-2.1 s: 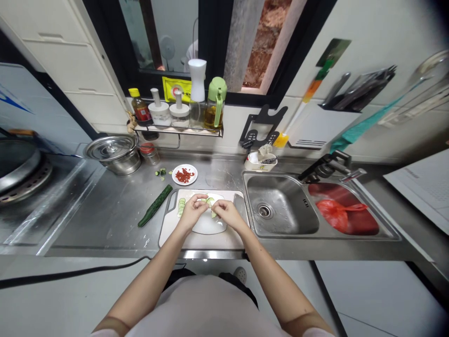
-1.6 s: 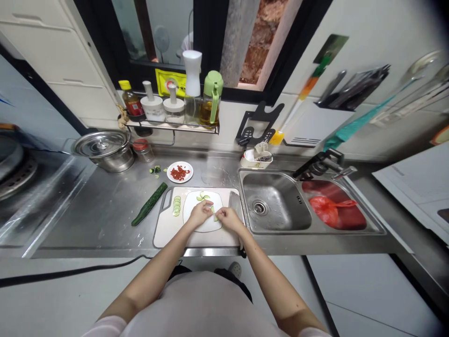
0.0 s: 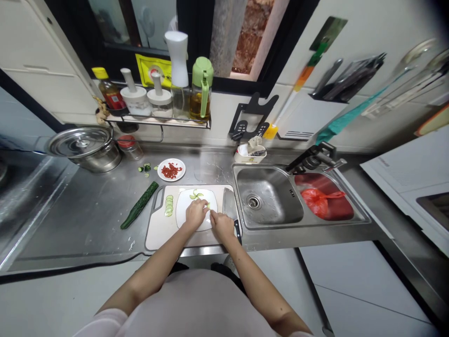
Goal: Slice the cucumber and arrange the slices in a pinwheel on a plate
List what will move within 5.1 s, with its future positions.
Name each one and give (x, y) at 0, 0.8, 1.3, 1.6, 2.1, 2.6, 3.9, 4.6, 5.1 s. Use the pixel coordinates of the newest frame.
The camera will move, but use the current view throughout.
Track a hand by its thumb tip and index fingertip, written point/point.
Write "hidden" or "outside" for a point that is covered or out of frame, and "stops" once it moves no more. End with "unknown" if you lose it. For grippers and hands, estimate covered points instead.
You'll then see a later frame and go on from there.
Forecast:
thin cucumber slice: (168, 213) (168, 213) (168, 213) (168, 213) (168, 213) (168, 213) (168, 213) (168, 212) (187, 200)
left hand: (207, 208)/(208, 205) (208, 205)/(209, 203) (208, 205)/(209, 202) (208, 205)/(209, 202) (208, 205)/(209, 202) (208, 206)/(209, 202) (176, 222)/(178, 220) (167, 214)/(165, 213) (180, 200)/(178, 198)
right hand: (212, 216)/(211, 213) (212, 214)/(212, 211) (212, 214)/(212, 210) (212, 214)/(212, 211) (212, 213)/(212, 210) (219, 212)/(218, 208) (220, 218)/(217, 215) (218, 220)/(216, 217) (202, 203)/(201, 201)

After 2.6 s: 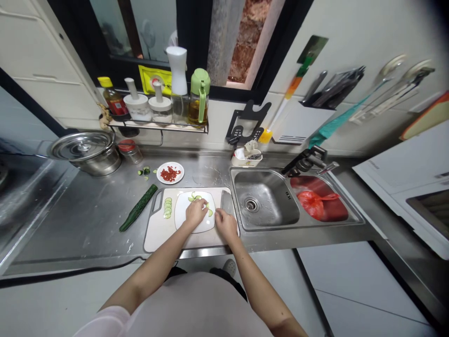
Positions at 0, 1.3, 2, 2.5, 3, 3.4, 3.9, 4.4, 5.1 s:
thin cucumber slice: (167, 215) (167, 215) (166, 214) (186, 200) (190, 201) (193, 201) (198, 203) stops
left hand: (206, 208)/(207, 204) (175, 223)/(176, 221) (165, 216)/(163, 215) (179, 200)/(177, 199) (189, 198)/(189, 196) (191, 198)/(192, 198) (193, 200)/(195, 201) (194, 205)/(197, 202) (196, 207)/(195, 200)
right hand: (217, 213)/(216, 210) (218, 219)/(215, 217) (216, 221)/(214, 218) (200, 203)/(199, 202) (193, 197)/(192, 199) (198, 198)/(197, 202) (200, 200)/(199, 204) (199, 203)/(199, 205) (197, 207)/(201, 208)

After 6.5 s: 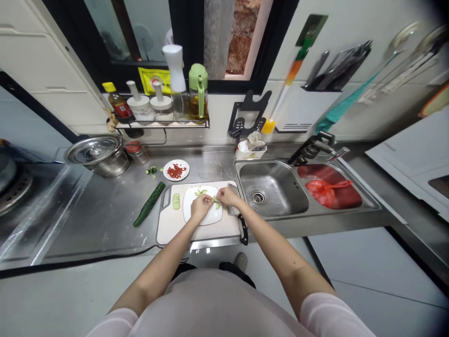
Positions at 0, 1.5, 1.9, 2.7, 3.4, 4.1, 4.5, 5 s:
right hand: (217, 199)/(218, 199) (221, 197)/(221, 196) (221, 199)/(222, 198) (222, 199)/(222, 198) (222, 198)/(222, 199) (228, 201)/(227, 203) (233, 205)/(231, 207) (233, 206)/(232, 207)

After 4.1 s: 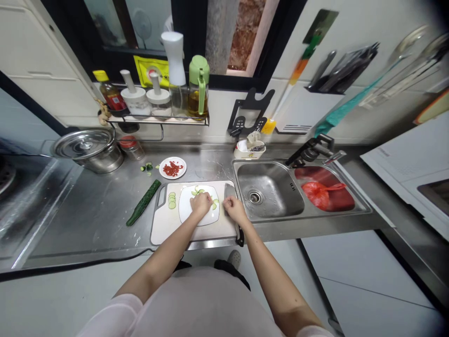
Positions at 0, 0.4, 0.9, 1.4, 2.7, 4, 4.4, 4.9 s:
thin cucumber slice: (172, 205) (172, 205) (172, 205) (172, 205) hidden (188, 201) (189, 202) (191, 204)
left hand: (211, 200)/(210, 202) (211, 201)/(210, 202) (206, 200)/(205, 202) (180, 215)/(180, 216) unknown
right hand: (225, 202)/(224, 203) (230, 206)/(228, 207) (230, 207)/(229, 208) (210, 221)/(209, 224) (201, 217)/(201, 219) (194, 205)/(189, 202) (193, 206)/(191, 205) (194, 206)/(194, 209)

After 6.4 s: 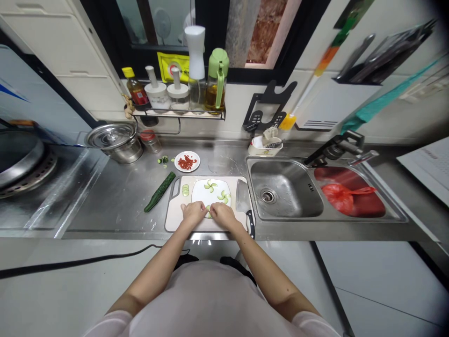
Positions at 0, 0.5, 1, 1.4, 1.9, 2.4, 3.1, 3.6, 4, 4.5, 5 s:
left hand: (206, 208)/(204, 211) (207, 207)/(204, 211) (207, 208)/(204, 211) (205, 206)/(206, 206) (205, 207)/(207, 207) (206, 207)/(207, 207) (206, 207)/(207, 207) (206, 207)/(207, 207) (206, 207)/(207, 207) (198, 202)/(199, 201) (184, 193)/(181, 193)
right hand: (212, 209)/(211, 212) (211, 211)/(210, 212) (210, 213)/(210, 214) (210, 213)/(210, 213) (210, 213)/(210, 214) (210, 213)/(210, 214) (210, 213)/(210, 214) (210, 213)/(210, 213) (211, 212)/(210, 213) (219, 208)/(216, 206) (222, 209)/(217, 208)

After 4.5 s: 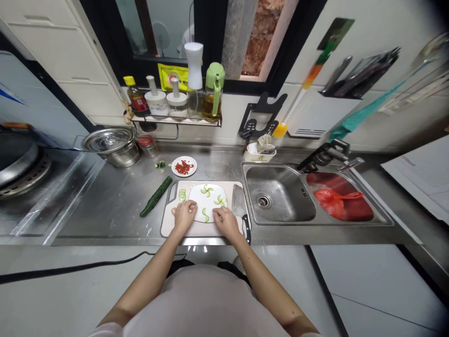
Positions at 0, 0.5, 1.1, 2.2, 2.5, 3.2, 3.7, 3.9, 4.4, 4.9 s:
thin cucumber slice: (182, 198) (182, 198) (182, 197) (202, 190) stops
left hand: (195, 206)/(196, 205) (181, 198)/(178, 197) (182, 198)/(179, 197) (196, 190)/(198, 195) (201, 188)/(201, 195) (206, 192)/(205, 192) (206, 192)/(205, 191) (206, 192)/(205, 191) (206, 195)/(205, 193) (207, 196)/(205, 195)
right hand: (216, 212)/(212, 211) (218, 213)/(214, 212) (219, 215)/(215, 213) (209, 194)/(204, 191) (214, 192)/(206, 189) (211, 193)/(205, 190) (209, 194)/(204, 191) (208, 194)/(204, 192) (207, 196)/(205, 198) (207, 196)/(207, 200)

